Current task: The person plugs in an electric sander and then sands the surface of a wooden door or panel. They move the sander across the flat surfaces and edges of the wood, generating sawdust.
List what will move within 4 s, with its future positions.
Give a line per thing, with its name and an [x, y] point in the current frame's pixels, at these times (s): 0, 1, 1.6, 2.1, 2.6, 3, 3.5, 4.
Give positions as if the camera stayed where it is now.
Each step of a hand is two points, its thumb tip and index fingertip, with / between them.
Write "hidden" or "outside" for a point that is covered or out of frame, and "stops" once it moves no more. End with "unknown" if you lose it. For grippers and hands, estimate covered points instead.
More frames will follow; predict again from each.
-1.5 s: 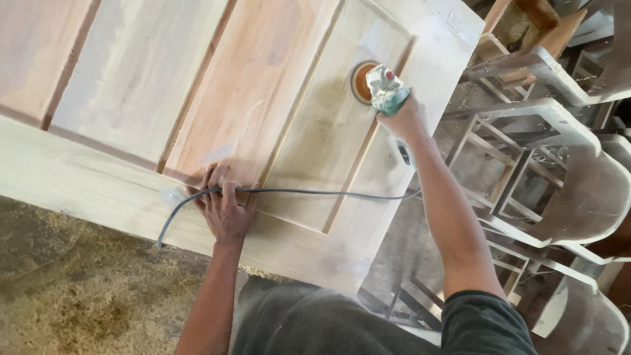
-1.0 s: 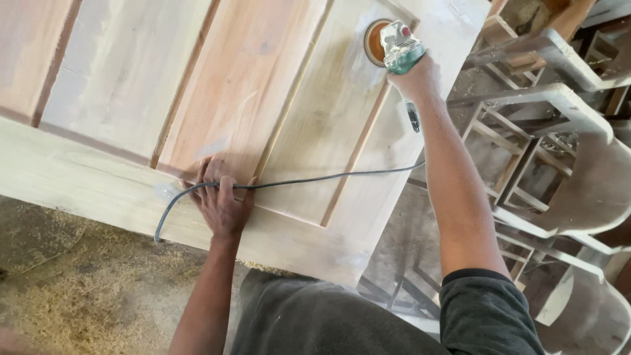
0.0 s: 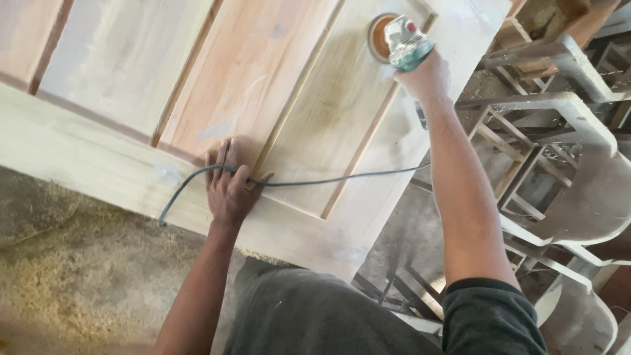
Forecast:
green and white electric sander with orange disc: [406, 45] [395, 25] [327, 124] [347, 68] [392, 14] [337, 132] [372, 92] [397, 48]
left hand: [270, 172]/[247, 179] [272, 177]/[246, 182] [266, 175]/[244, 163] [270, 178]/[246, 164] [272, 178]/[248, 168] [266, 179]/[244, 168] [274, 182]/[247, 180] [271, 176]/[245, 180]
right hand: [396, 76]/[419, 53] [387, 60]/[410, 36] [335, 150]/[358, 111] [351, 96]/[372, 69] [370, 47]/[396, 20] [341, 155]/[364, 125] [369, 120]/[391, 93] [385, 71]/[407, 47]

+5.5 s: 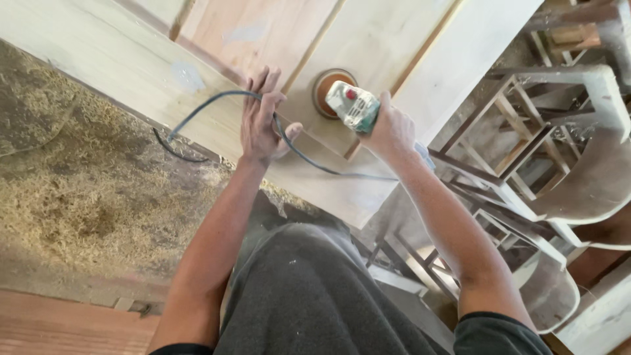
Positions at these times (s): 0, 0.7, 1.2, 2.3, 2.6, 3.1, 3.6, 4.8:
green and white electric sander with orange disc: [352, 106] [352, 103] [417, 11] [427, 45] [375, 107] [418, 57] [463, 6] hidden
left hand: [300, 125]/[284, 103] [311, 127]/[287, 103] [316, 121]/[290, 86] [320, 124]/[294, 87] [320, 124]/[295, 87] [317, 117]/[297, 88] [314, 117]/[304, 88] [313, 118]/[296, 100]
right hand: [358, 129]/[378, 103] [354, 130]/[383, 98] [403, 39]/[432, 14] [411, 73]/[439, 51] [374, 138]/[401, 111] [409, 86]/[438, 61] [445, 24]/[476, 10] unknown

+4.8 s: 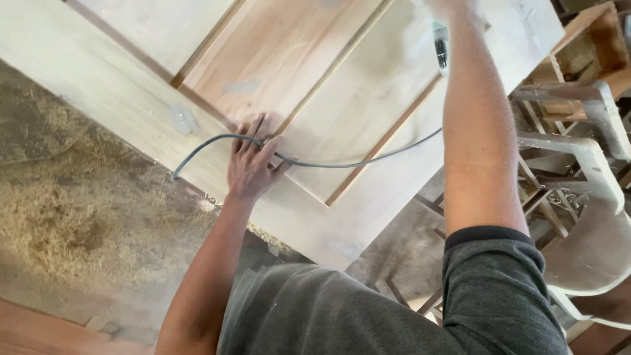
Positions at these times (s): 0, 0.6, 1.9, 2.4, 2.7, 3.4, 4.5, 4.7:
green and white electric sander with orange disc: hidden [446, 52] [352, 126] [260, 127] [227, 95] [263, 134] [194, 77] [212, 92]
left hand: [296, 160]/[281, 142] [292, 152]/[269, 149] [283, 167]/[265, 129] [142, 107]/[120, 73] [150, 98]/[126, 66] [159, 100]/[131, 72] [147, 103]/[123, 69] [144, 103]/[119, 68]

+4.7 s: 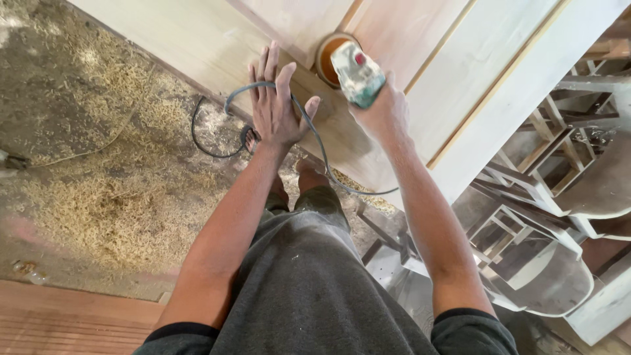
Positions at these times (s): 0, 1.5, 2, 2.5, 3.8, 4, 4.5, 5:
green and white electric sander with orange disc: [357, 74] [367, 71] [409, 60] [393, 61] [398, 69] [419, 55] [395, 65] [370, 86]
right hand: [351, 100]/[378, 81] [365, 97]/[392, 70] [393, 88]/[421, 68] [389, 91]/[415, 68] [392, 99]/[420, 74] [405, 87]/[433, 68] [384, 96]/[414, 74] [371, 112]/[395, 84]

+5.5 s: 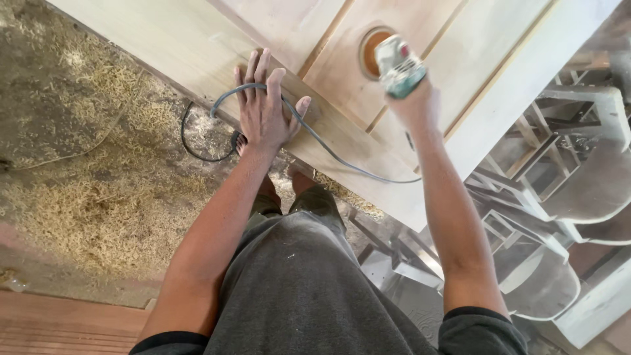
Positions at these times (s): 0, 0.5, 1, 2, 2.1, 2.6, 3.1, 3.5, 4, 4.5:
green and white electric sander with orange disc: [398, 67] [396, 92] [383, 86] [389, 78] [407, 61] [465, 4] [394, 78] [433, 31] [439, 22] [412, 19]
left hand: [306, 95]/[281, 73] [307, 95]/[282, 73] [312, 94]/[287, 69] [348, 163]/[335, 153] [299, 90]/[286, 83] outside outside outside stops
right hand: [382, 96]/[407, 72] [388, 114]/[412, 100] [377, 115]/[404, 90] [393, 102]/[419, 78] [404, 87]/[434, 64] [448, 29]/[476, 15] [397, 99]/[421, 79] [423, 60]/[451, 43] [423, 48]/[455, 24] [407, 51]/[435, 29]

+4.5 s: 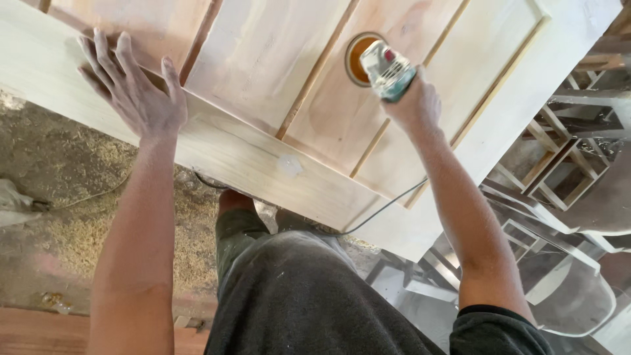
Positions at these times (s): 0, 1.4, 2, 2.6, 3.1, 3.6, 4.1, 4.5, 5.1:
green and white electric sander with orange disc: [385, 70] outside [336, 87] outside outside outside outside outside outside
left hand: [165, 54]/[123, 34] [166, 57]/[122, 30] [211, 14]/outside outside outside outside outside stops
right hand: [383, 100]/[409, 76] [402, 21]/outside [340, 114]/[370, 89] outside outside outside outside outside outside

